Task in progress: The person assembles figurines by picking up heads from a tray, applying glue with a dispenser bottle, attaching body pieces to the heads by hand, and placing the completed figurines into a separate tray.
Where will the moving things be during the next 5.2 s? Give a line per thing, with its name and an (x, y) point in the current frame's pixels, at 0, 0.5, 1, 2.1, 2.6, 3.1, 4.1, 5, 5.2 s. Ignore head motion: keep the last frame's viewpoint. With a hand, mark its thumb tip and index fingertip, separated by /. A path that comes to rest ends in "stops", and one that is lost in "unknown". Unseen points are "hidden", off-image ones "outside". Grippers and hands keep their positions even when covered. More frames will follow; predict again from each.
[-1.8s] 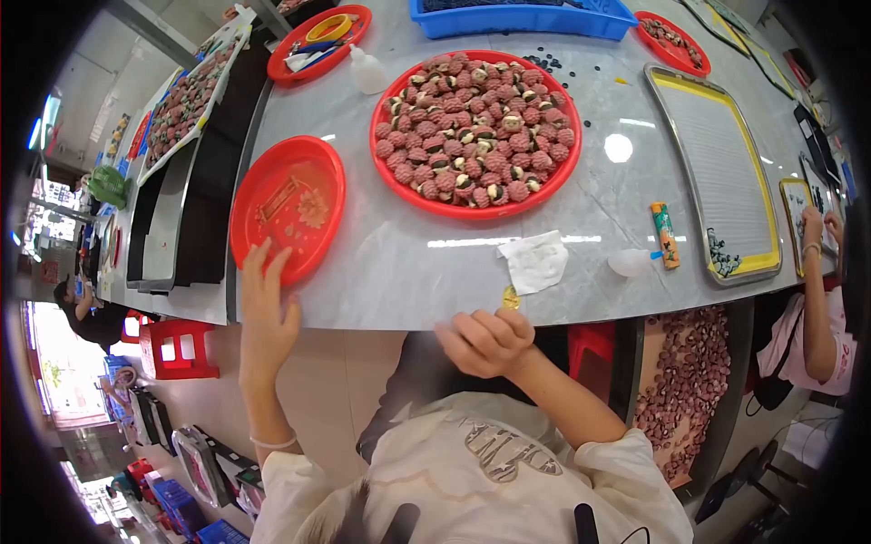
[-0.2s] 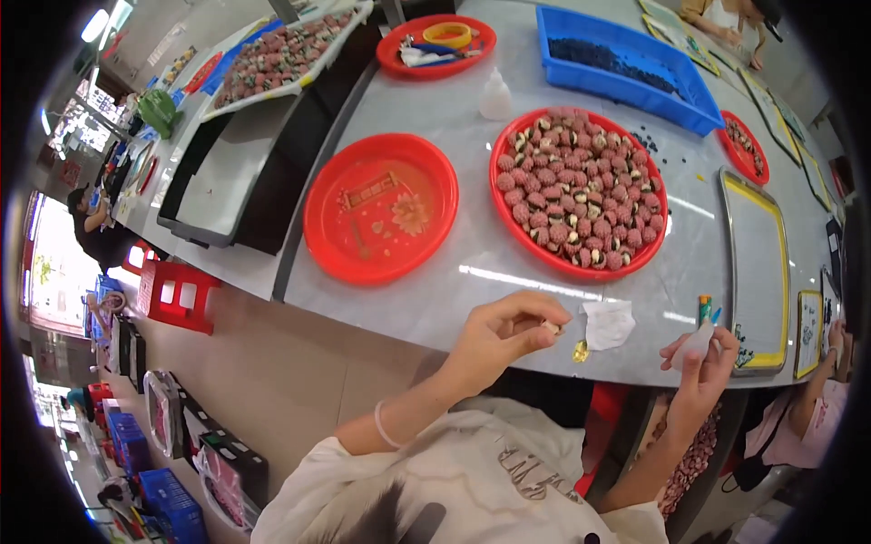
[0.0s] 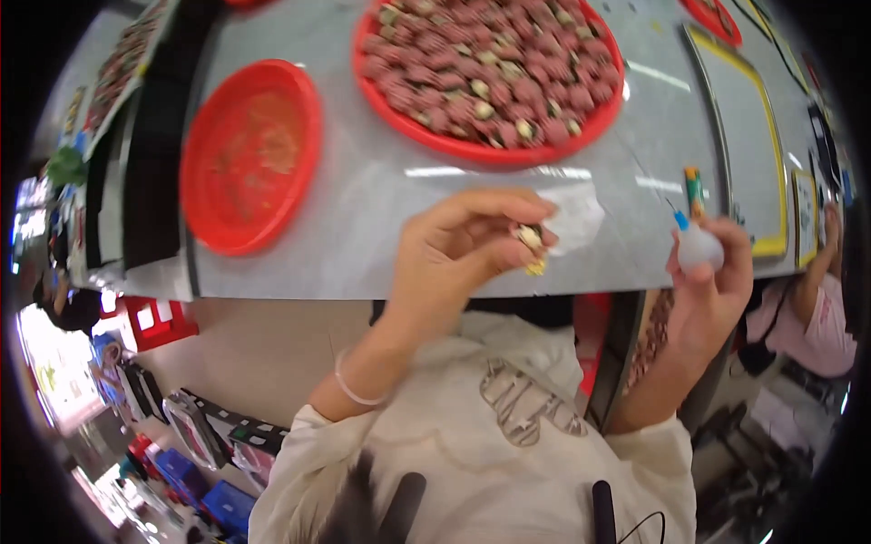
glue bottle with blue needle tip: (697, 248) (657, 213) (658, 254) (665, 186) (665, 186) (665, 186) (665, 186) (659, 197) (687, 213)
pink-capped figurine head: (528, 237) (523, 258) (523, 264) (444, 249) (536, 288) (552, 301) (224, 113) stops
blue-gray figurine body: hidden hidden hidden hidden (667, 307) (578, 317) (221, 125) stops
pink-capped figurine head: hidden hidden hidden hidden hidden hidden hidden (407, 62) (460, 138)
left hand: (535, 251)/(529, 212) (547, 247)/(534, 203) (546, 242)/(536, 207) (528, 232)/(518, 208) (586, 272)/(568, 228) (571, 302)/(552, 259) (415, 68)/(419, 39) (390, 64)/(407, 46) (452, 148)/(454, 108)
right hand: (707, 269)/(710, 222) (697, 221)/(665, 178) (673, 305)/(696, 223) (751, 221)/(754, 206) (697, 283)/(684, 252) (599, 296)/(616, 276) (740, 254)/(735, 224) (666, 208)/(676, 175) (710, 222)/(681, 190)

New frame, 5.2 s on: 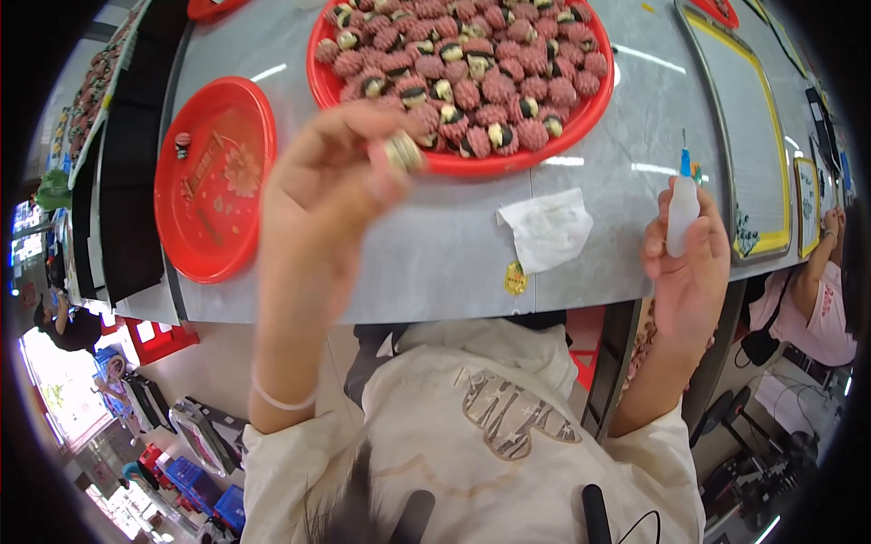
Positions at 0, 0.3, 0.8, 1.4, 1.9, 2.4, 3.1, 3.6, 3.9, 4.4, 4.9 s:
glue bottle with blue needle tip: (682, 214) (696, 252) (671, 260) (655, 299) (635, 198) (628, 198) stops
pink-capped figurine head: (397, 154) (510, 267) (519, 263) (519, 266) (440, 277) (434, 264) (455, 262) (516, 296) (539, 296) (553, 309) (542, 301)
blue-gray figurine body: hidden hidden hidden hidden hidden hidden (775, 225) (689, 287) (647, 293) (587, 318) (562, 308)
left hand: (386, 168)/(390, 117) (528, 279)/(526, 229) (535, 278)/(528, 226) (523, 269)/(528, 222) (510, 269)/(504, 232) (516, 266)/(506, 241) (523, 264)/(516, 235) (554, 303)/(558, 254) (560, 304)/(560, 258) (554, 323)/(546, 271) (571, 331)/(551, 274)
right hand: (709, 224)/(676, 184) (718, 289)/(698, 209) (718, 277)/(686, 206) (672, 357)/(714, 249) (624, 212)/(652, 187) (746, 235)/(747, 226) (780, 234)/(774, 216) (723, 280)/(698, 270) (663, 311)/(657, 268) (590, 329)/(612, 307) (565, 319)/(568, 311)

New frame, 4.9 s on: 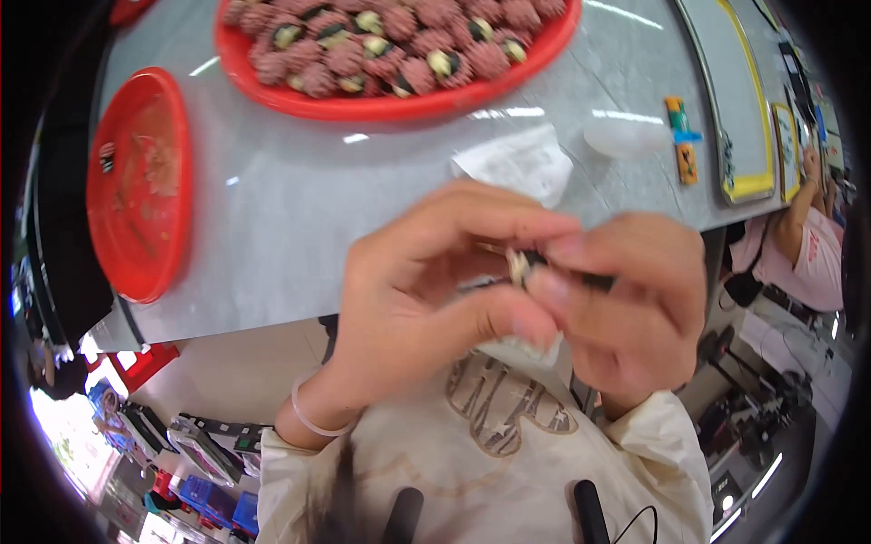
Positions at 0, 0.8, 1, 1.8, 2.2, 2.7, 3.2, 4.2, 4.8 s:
glue bottle with blue needle tip: (627, 136) (627, 136) (633, 147) (690, 249) (669, 243) (682, 280) (666, 152) (653, 150) (653, 150)
pink-capped figurine head: (517, 264) (115, 145) stops
blue-gray figurine body: (542, 269) (116, 160) stops
pink-capped figurine head: hidden (337, 35) (356, 89) (497, 233) (489, 237) (497, 244) (418, 264) (517, 270) (564, 279)
blue-gray figurine body: hidden hidden hidden hidden hidden hidden hidden (696, 224) (602, 277)
left hand: (565, 313)/(531, 238) (313, 45)/(319, 17) (330, 63)/(348, 28) (533, 273)/(516, 209) (527, 270)/(501, 203) (537, 272)/(510, 202) (512, 268)/(497, 226) (580, 291)/(559, 220) (580, 330)/(558, 248)
right hand: (553, 292)/(558, 284) (701, 187)/(711, 155) (609, 166)/(623, 117) (740, 267)/(709, 162) (730, 244)/(689, 165) (737, 285)/(729, 199) (649, 173)/(671, 143) (736, 241)/(727, 199) (610, 307)/(638, 284)

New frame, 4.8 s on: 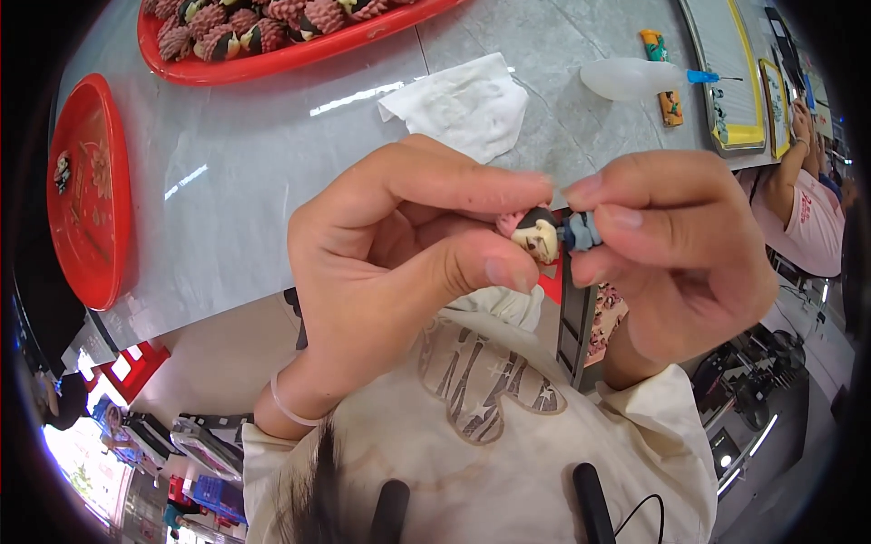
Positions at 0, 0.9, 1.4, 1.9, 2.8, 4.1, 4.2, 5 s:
glue bottle with blue needle tip: (630, 78) (630, 78) (630, 78) (664, 92) (710, 255) (628, 80) stops
pink-capped figurine head: (532, 234) (146, 220) (62, 229) stops
blue-gray figurine body: (580, 231) (197, 224) (67, 242) stops
pink-capped figurine head: hidden hidden (272, 12) (425, 181) (463, 202) (400, 223) (402, 222) (451, 224)
left hand: (538, 303)/(505, 190) (104, 82)/(122, 16) (250, 3)/outside (354, 187)/(362, 112) (483, 228)/(452, 137) (480, 224)/(457, 166) (480, 221)/(457, 164) (517, 233)/(493, 162)
right hand: (584, 266)/(622, 233) (747, 208)/(717, 126) (713, 120)/(712, 94) (689, 129)/(651, 71) (680, 380)/(746, 202) (719, 112)/(717, 93) (720, 112)/(719, 95) (761, 179)/(754, 128)

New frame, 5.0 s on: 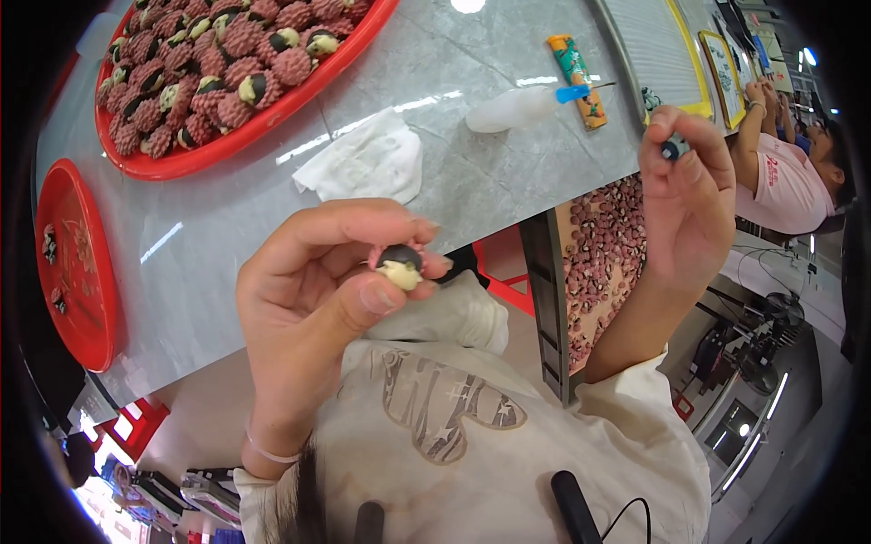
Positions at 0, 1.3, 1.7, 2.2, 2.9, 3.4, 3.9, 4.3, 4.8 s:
glue bottle with blue needle tip: (510, 109) (510, 109) (510, 109) (510, 109) (531, 125) (594, 188) (593, 288) (640, 182) (516, 103)
pink-capped figurine head: (399, 265) (457, 275) (438, 250) (46, 250) stops
blue-gray figurine body: (674, 147) (430, 288) (374, 268) hidden hidden hidden hidden hidden hidden
pink-capped figurine head: hidden hidden hidden hidden (224, 235) (341, 264) (353, 264) (338, 259) (345, 260)
left hand: (398, 287)/(392, 219) (399, 340)/(375, 263) (396, 316)/(368, 231) (91, 179)/(92, 138) (226, 268)/(230, 196) (329, 292)/(336, 203) (357, 292)/(345, 216) (335, 286)/(333, 207) (338, 283)/(325, 228)
right hand: (695, 167)/(681, 115) (446, 298)/(475, 283) (412, 276)/(422, 274) (521, 240)/(519, 182) (526, 148)/(530, 85) (669, 232)/(591, 98) (624, 351)/(623, 154) (666, 233)/(647, 130) (643, 114)/(644, 75)

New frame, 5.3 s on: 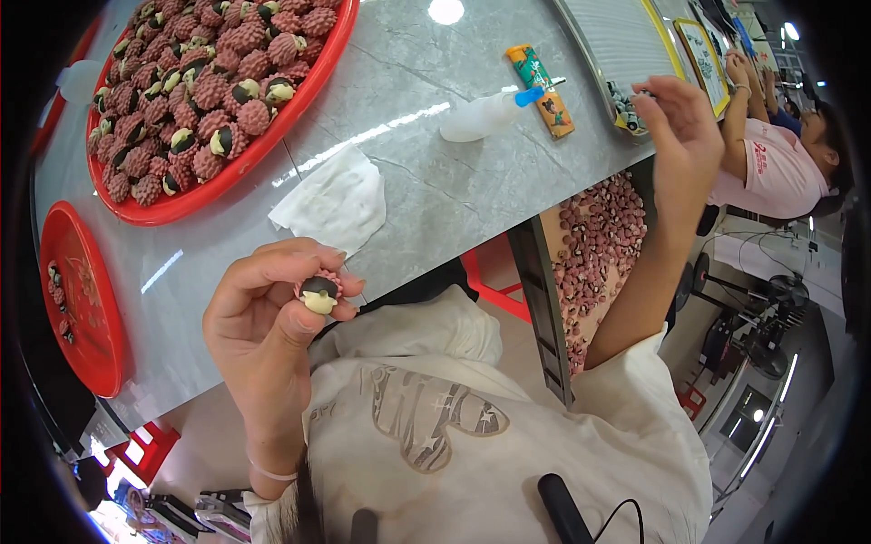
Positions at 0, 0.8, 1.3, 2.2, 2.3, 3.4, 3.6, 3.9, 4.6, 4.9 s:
glue bottle with blue needle tip: (478, 117) (478, 117) (478, 117) (478, 117) (478, 117) (478, 117) (478, 117) (478, 117) (478, 117) (461, 125)
pink-capped figurine head: (318, 292) (396, 282) (405, 286) (403, 284) (403, 286) (334, 289) (77, 268) (74, 221) stops
blue-gray figurine body: (644, 95) (514, 244) (457, 269) (458, 276) (456, 279) (390, 284) (90, 265) (86, 218) stops
pink-capped figurine head: hidden hidden hidden hidden hidden hidden hidden hidden (133, 36) (127, 192)
left hand: (312, 308)/(307, 259) (346, 328)/(343, 249) (344, 338)/(343, 258) (328, 333)/(353, 264) (329, 329)/(355, 264) (289, 365)/(243, 286) (70, 301)/(56, 281) (75, 285)/(64, 259) (154, 31)/(156, 17) (143, 210)/(126, 149)
right hand: (644, 100)/(646, 79) (478, 303)/(463, 220) (411, 322)/(415, 276) (386, 319)/(386, 292) (383, 313)/(386, 296) (375, 352)/(367, 315) (410, 286)/(412, 241) (411, 265)/(398, 251) (551, 198)/(548, 180) (488, 149)/(490, 99)

